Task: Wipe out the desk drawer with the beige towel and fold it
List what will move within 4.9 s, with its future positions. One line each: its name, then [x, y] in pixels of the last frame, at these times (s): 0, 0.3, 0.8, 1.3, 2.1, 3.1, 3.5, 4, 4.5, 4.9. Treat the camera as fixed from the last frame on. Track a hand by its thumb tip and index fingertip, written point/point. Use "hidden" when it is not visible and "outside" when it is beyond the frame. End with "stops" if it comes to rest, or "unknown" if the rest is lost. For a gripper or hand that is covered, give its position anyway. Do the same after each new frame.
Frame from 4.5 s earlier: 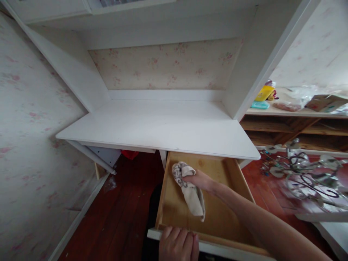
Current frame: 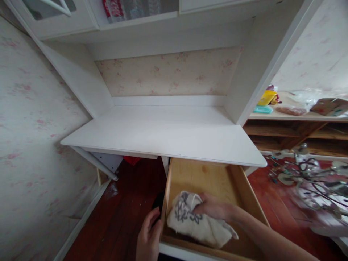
beige towel with dark pattern: [195, 220] [194, 182] [174, 169] [168, 217] hidden [244, 196] [226, 174] [263, 187] [283, 193] [218, 190]
wooden desk drawer with white front: [211, 207] [209, 210] [209, 212] [212, 213] [215, 210] [215, 212] [218, 215] [217, 205] [215, 185] [214, 186]
left hand: [159, 219]/[158, 212] [158, 229]/[162, 212] [157, 225]/[159, 210] [141, 222]/[146, 210] [148, 220]/[152, 213] [156, 232]/[155, 220] [156, 231]/[156, 221] [162, 218]/[163, 217] [167, 180]/[167, 177] [162, 205]/[158, 202]
right hand: [196, 215]/[190, 212] [193, 174]/[190, 172] [177, 172]/[170, 164] [177, 249]/[164, 246] unknown

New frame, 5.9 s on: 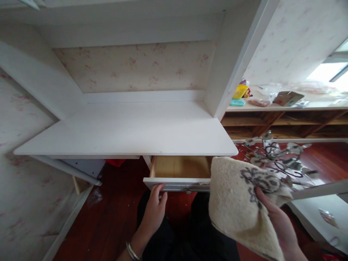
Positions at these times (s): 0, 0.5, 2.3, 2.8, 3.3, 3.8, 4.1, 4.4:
beige towel with dark pattern: [245, 203] [226, 198] [201, 169] [193, 163] [153, 161] [167, 170] [196, 170] [204, 167]
wooden desk drawer with white front: [182, 174] [185, 163] [182, 160] stops
left hand: [164, 192]/[165, 185] [165, 165]/[165, 158] [140, 138]/[138, 135] stops
right hand: [252, 186]/[233, 186] [232, 196]/[229, 188] [206, 161]/[207, 157] [196, 159]/[197, 153] [156, 157]/[157, 151] [171, 165]/[173, 164] [199, 163]/[201, 162] [208, 164]/[210, 159]

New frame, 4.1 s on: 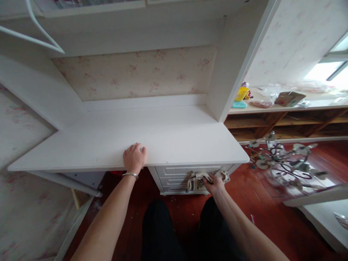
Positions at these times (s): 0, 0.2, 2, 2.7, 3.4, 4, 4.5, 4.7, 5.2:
beige towel with dark pattern: [206, 181] [214, 176] [205, 181] [194, 174] [166, 178] [212, 175] [220, 184] [191, 157] [164, 139]
right hand: [208, 172]/[210, 170] [218, 173]/[219, 168] [205, 172]/[207, 171] [196, 171]/[196, 165] [167, 177]/[170, 173] [215, 173]/[219, 168] [224, 183]/[219, 174] [196, 155]/[191, 147] [166, 148]/[165, 146]

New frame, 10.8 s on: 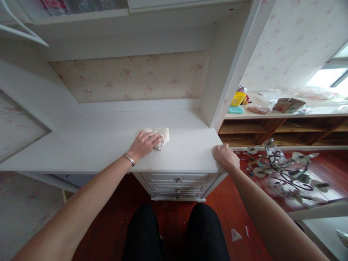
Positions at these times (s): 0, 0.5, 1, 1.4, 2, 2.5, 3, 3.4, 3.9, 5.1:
beige towel with dark pattern: [154, 138] [154, 147] [155, 145] [157, 146] [157, 148] [154, 150] [154, 157] [151, 152] stops
left hand: [154, 144]/[163, 139] [169, 161]/[165, 144] [149, 157]/[156, 143] [148, 150]/[159, 144] [167, 165]/[166, 145] [171, 170]/[166, 149] [160, 174]/[167, 160] [151, 162]/[159, 151] [156, 162]/[161, 149] [158, 160]/[159, 150]
right hand: [219, 147]/[222, 150] [219, 147]/[222, 150] [219, 147]/[223, 150] [219, 147]/[222, 150] [219, 147]/[223, 149] [219, 147]/[222, 150] [219, 147]/[223, 150] [219, 147]/[222, 150] [219, 147]/[223, 149] [177, 185]/[176, 189]

